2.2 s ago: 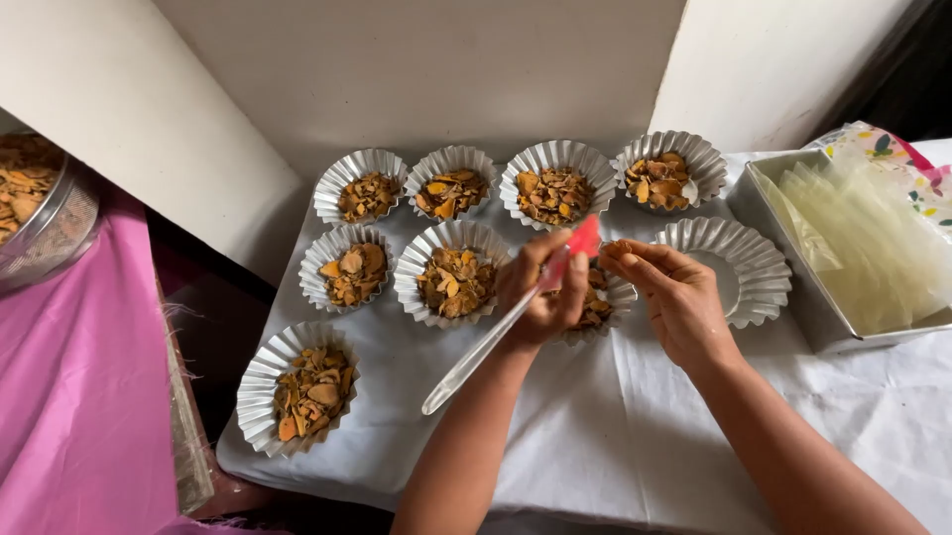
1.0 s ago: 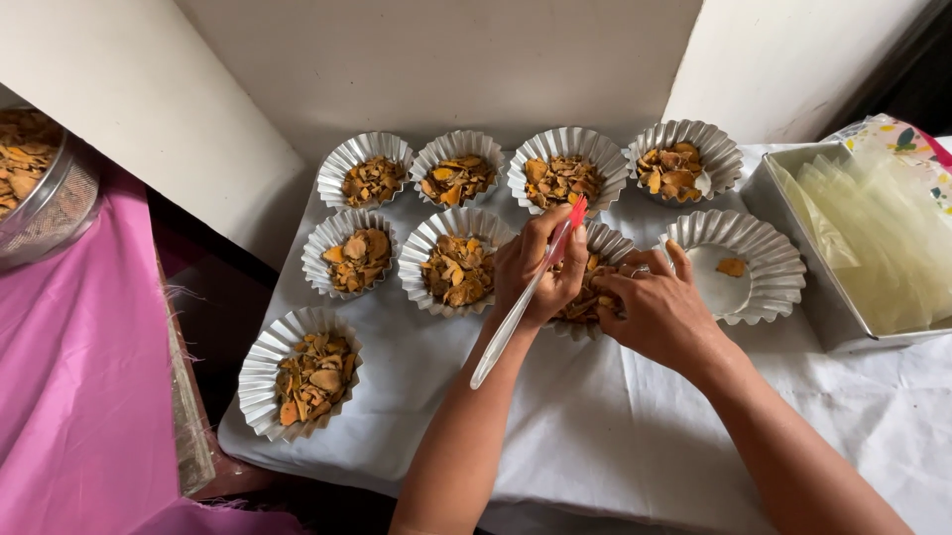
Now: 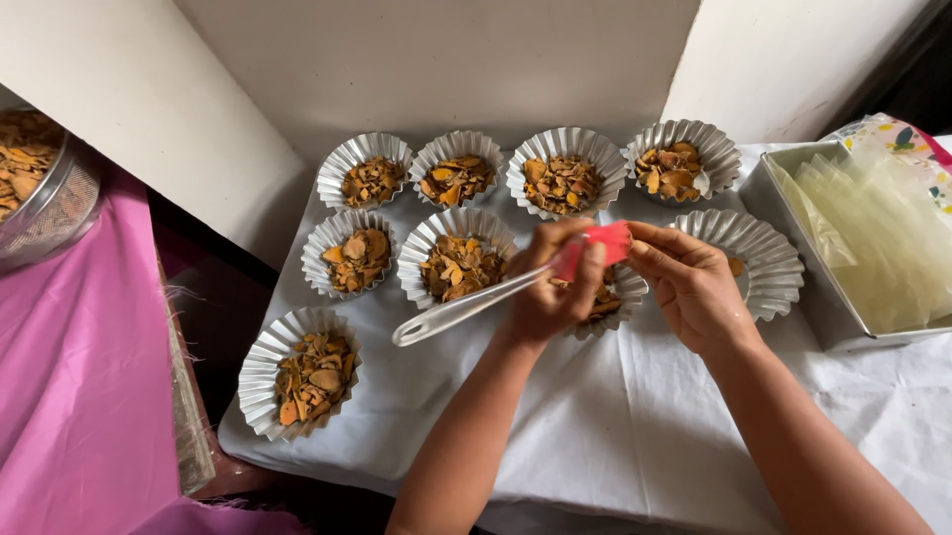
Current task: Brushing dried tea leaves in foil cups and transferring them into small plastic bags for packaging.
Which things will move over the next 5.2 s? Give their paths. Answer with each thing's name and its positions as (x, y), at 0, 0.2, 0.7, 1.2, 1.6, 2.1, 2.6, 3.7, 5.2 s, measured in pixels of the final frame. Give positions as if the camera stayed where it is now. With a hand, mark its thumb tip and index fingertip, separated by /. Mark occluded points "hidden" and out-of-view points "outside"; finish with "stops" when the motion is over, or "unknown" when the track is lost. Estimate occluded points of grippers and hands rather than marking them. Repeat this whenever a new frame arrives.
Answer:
red silicone brush with clear handle: (524, 281) (523, 271) (494, 260) (476, 250) (519, 278) (508, 270) (513, 265) (535, 273) (501, 249)
left hand: (602, 250)/(595, 230) (589, 240)/(588, 218) (559, 221)/(548, 203) (547, 216)/(538, 200) (566, 230)/(563, 215) (562, 224)/(555, 207) (564, 221)/(555, 205) (596, 235)/(589, 215) (572, 222)/(566, 205)
right hand: (637, 247)/(633, 222) (657, 240)/(654, 216) (634, 259)/(623, 256) (601, 263)/(600, 251) (643, 245)/(637, 242) (588, 277)/(585, 278) (573, 304)/(587, 295) (611, 240)/(611, 223) (632, 237)/(623, 229)

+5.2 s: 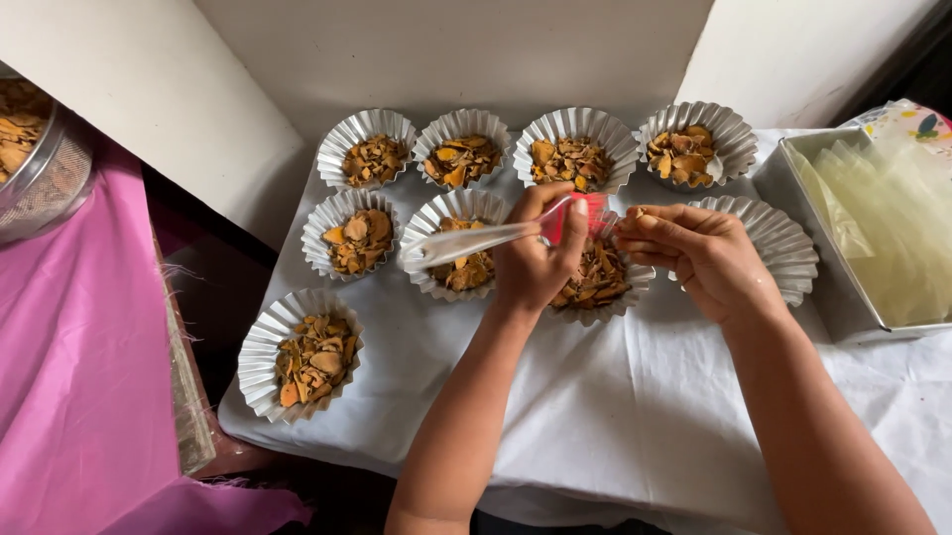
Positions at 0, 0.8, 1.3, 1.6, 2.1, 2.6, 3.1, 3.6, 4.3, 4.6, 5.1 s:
red silicone brush with clear handle: (509, 232) (482, 229) (481, 226) (479, 224) (523, 238) (492, 232) (492, 229) (512, 229) (498, 228) (521, 218) (498, 212)
left hand: (583, 205)/(577, 188) (556, 195)/(547, 184) (555, 192)/(544, 181) (560, 194)/(553, 183) (600, 219)/(593, 200) (570, 208)/(562, 192) (571, 200)/(563, 185) (583, 203)/(576, 185) (568, 202)/(560, 184) (588, 215)/(581, 203) (568, 201)/(563, 190)
right hand: (643, 222)/(634, 214) (605, 270)/(606, 253) (586, 285)/(591, 284) (600, 253)/(595, 241) (633, 229)/(628, 221) (685, 238)/(681, 229) (609, 257)/(615, 252) (634, 216)/(636, 212) (602, 256)/(603, 247) (629, 220)/(632, 210) (676, 221)/(676, 216)

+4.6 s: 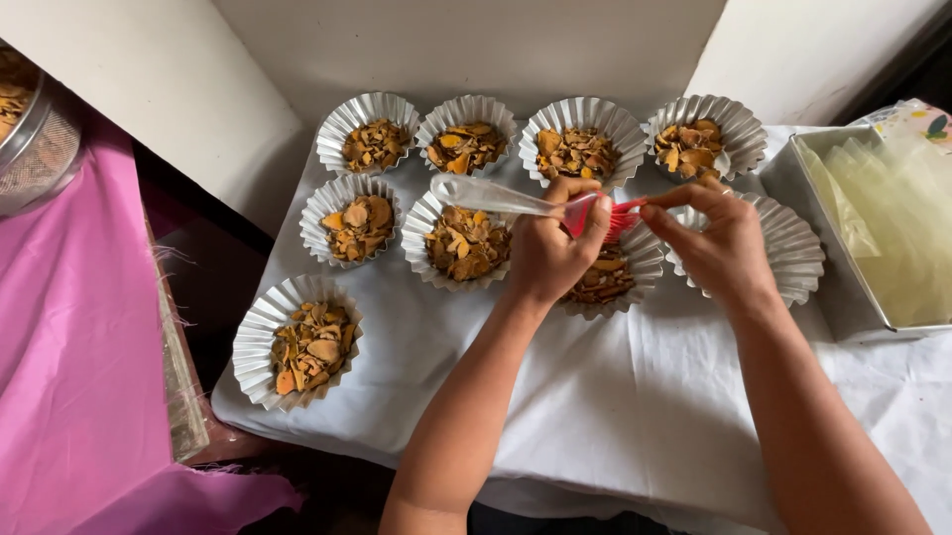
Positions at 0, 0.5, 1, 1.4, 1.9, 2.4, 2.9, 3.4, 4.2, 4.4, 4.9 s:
red silicone brush with clear handle: (535, 207) (512, 200) (512, 203) (533, 224) (509, 215) (506, 214) (509, 216) (501, 218) (489, 213) (492, 212) (503, 217)
left hand: (605, 206)/(598, 194) (585, 191)/(579, 180) (586, 189)/(577, 178) (616, 206)/(610, 191) (585, 193)/(575, 180) (584, 189)/(574, 175) (588, 193)/(580, 177) (587, 199)/(581, 183) (574, 183)/(562, 169) (576, 184)/(564, 171) (588, 193)/(578, 178)
right hand: (644, 214)/(648, 203) (691, 217)/(691, 211) (602, 274)/(610, 265) (639, 213)/(637, 211) (696, 234)/(706, 232) (605, 268)/(611, 258) (611, 248)/(609, 237) (696, 202)/(689, 199) (564, 292)/(557, 278) (575, 288)/(569, 275) (612, 246)/(613, 232)

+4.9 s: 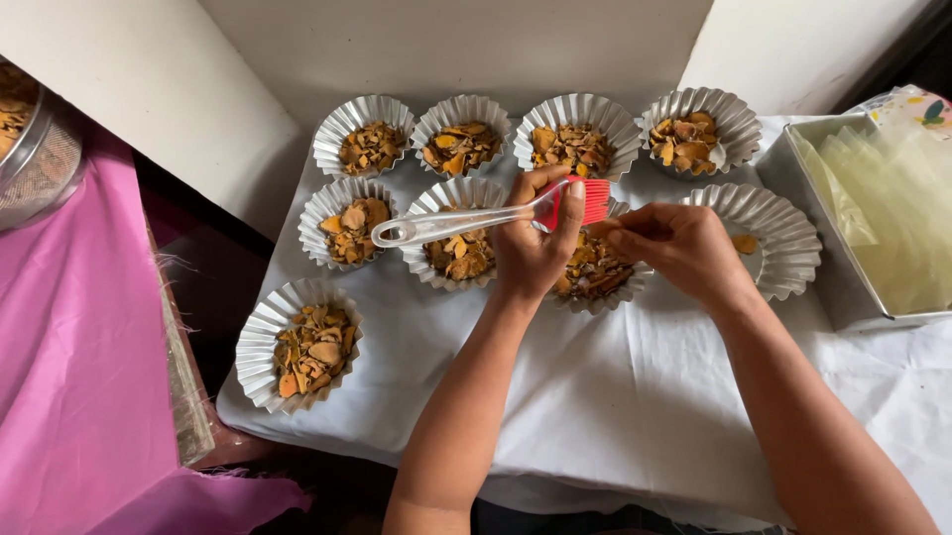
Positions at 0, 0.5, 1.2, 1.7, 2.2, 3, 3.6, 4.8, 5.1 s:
red silicone brush with clear handle: (494, 217) (493, 216) (492, 216) (500, 220) (549, 264) (532, 238) (527, 213) (505, 225) (510, 228)
left hand: (578, 190)/(568, 175) (577, 190)/(568, 173) (577, 189)/(567, 172) (587, 196)/(576, 179) (624, 218)/(617, 198) (594, 193)/(582, 173) (587, 193)/(581, 177) (590, 199)/(583, 179) (581, 186)/(569, 164)
right hand: (604, 242)/(606, 228) (588, 254)/(588, 244) (572, 266)/(586, 256) (623, 232)/(620, 209) (649, 211)/(640, 210) (610, 266)/(615, 261) (656, 203)/(651, 197) (628, 224)/(624, 213) (661, 221)/(659, 206)

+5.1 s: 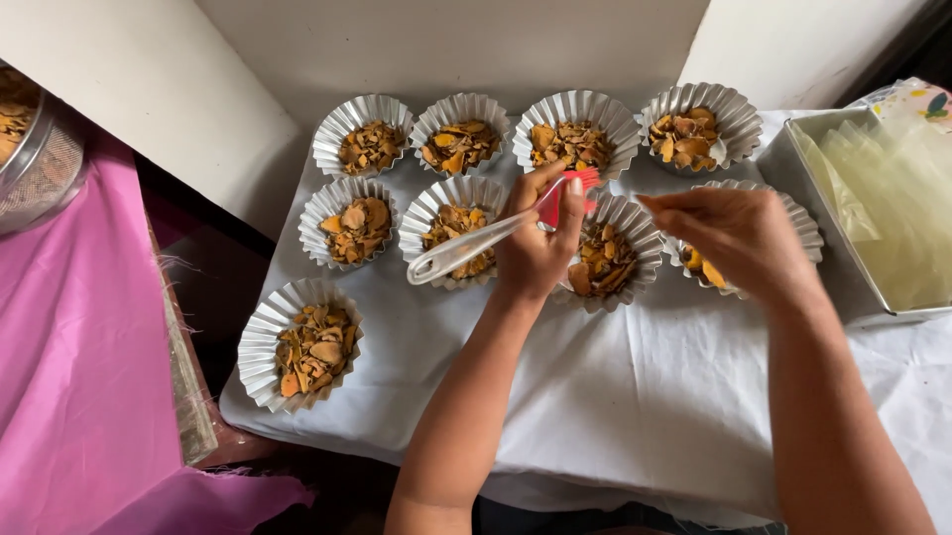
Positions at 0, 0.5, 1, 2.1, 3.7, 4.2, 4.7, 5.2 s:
red silicone brush with clear handle: (506, 227) (505, 226) (502, 229) (487, 216) (489, 215) (495, 213) stops
fluted metal cup: (744, 238) (744, 238) (744, 238) (744, 238) hidden (926, 387) (926, 387) (913, 426)
right hand: (657, 218)/(654, 203) (629, 246)/(637, 228) (585, 264)/(588, 246) (722, 196)/(711, 180) unknown

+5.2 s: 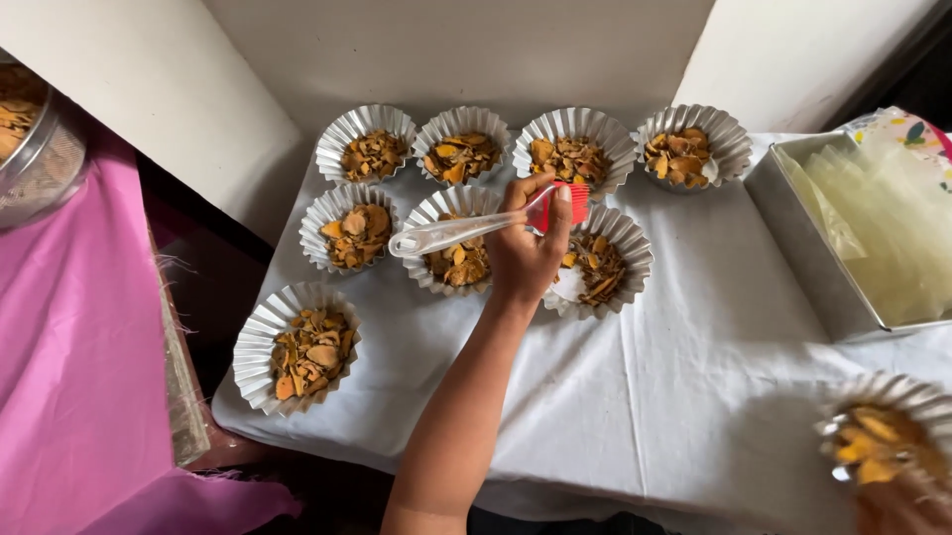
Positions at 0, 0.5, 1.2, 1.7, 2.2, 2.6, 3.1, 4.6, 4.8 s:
red silicone brush with clear handle: (494, 221) (493, 224) (498, 225) (494, 223) (496, 224) (485, 223) (490, 223) (541, 239) (536, 239)
fluted metal cup: (890, 438) (740, 278) (740, 250) (748, 247) stops
fluted metal cup: (592, 262) (592, 262) (592, 262) (592, 262) (592, 262) (590, 257) (608, 255) (615, 255) (615, 255)
left hand: (563, 193)/(552, 176) (567, 198)/(556, 182) (568, 200)/(558, 184) (568, 197)/(556, 182) (568, 194)/(557, 178) (560, 189)/(549, 175) (564, 193)/(552, 176) (597, 211)/(585, 191) (594, 206)/(585, 189)
right hand: (859, 442)/(844, 406) (736, 337)/(730, 327) (709, 325)/(720, 294) (870, 318)/(889, 299) unknown

